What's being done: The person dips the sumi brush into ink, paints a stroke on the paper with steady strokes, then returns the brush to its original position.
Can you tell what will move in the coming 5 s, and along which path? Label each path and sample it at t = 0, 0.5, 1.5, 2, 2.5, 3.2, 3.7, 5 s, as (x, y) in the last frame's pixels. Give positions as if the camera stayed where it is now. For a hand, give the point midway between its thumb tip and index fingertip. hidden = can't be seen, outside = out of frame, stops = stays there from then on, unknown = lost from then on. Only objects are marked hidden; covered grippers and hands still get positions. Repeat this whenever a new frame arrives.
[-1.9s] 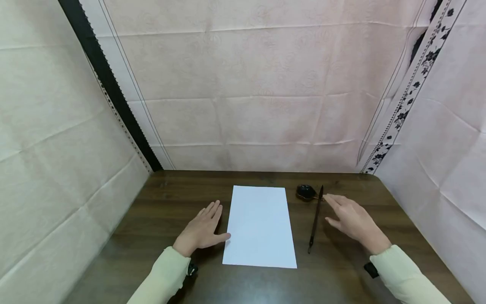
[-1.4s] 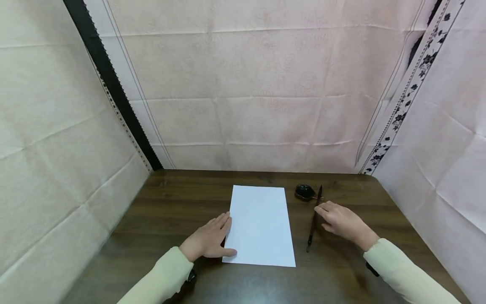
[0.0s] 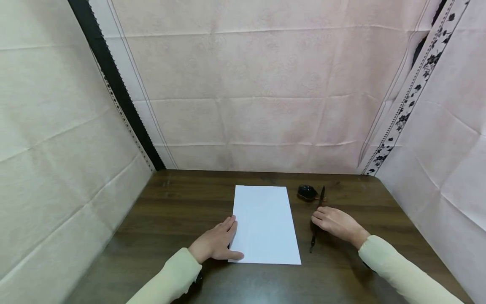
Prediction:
dark sumi brush: (317, 218) (318, 215) (320, 200) (332, 173) (331, 163) (332, 165) (332, 173) (330, 171)
right hand: (316, 219) (315, 220) (316, 202) (327, 176) (326, 163) (329, 164) (328, 172) (324, 172)

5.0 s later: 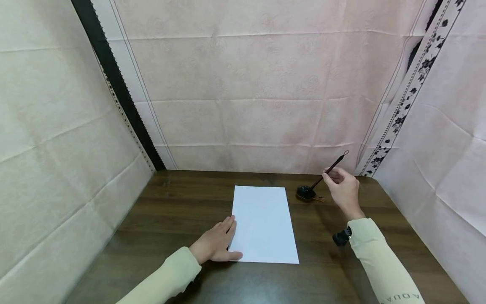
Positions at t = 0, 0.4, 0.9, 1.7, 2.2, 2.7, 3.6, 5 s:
dark sumi brush: (328, 171) (326, 174) (326, 173) (337, 173) (340, 177) (339, 175) stops
right hand: (322, 172) (321, 174) (320, 174) (335, 170) (337, 174) (337, 172) (332, 173) (332, 173)

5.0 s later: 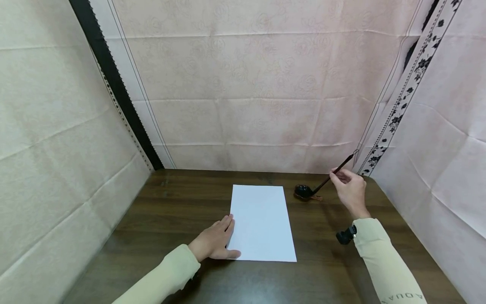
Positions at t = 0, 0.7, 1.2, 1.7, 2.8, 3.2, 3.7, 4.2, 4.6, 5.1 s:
dark sumi brush: (333, 173) (333, 166) (328, 157) (307, 158) (260, 178) (259, 185) (259, 192) (259, 195) (260, 195) (263, 194)
right hand: (329, 172) (329, 165) (323, 156) (301, 159) (255, 180) (255, 185) (255, 192) (255, 195) (255, 195) (259, 195)

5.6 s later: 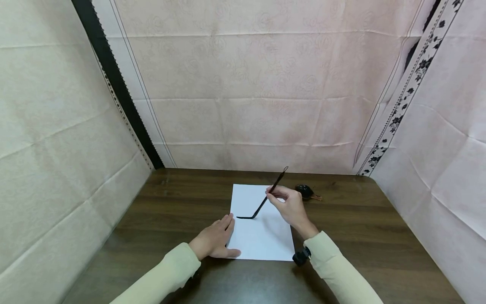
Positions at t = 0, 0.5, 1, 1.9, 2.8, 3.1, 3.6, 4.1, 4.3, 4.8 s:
dark sumi brush: (270, 193) (277, 193) (283, 192) (291, 187) (322, 174) (326, 175) (318, 200) (316, 207) (314, 210) (311, 216)
right hand: (265, 194) (272, 193) (278, 193) (286, 187) (317, 174) (323, 179) (315, 202) (314, 210) (312, 211) (308, 216)

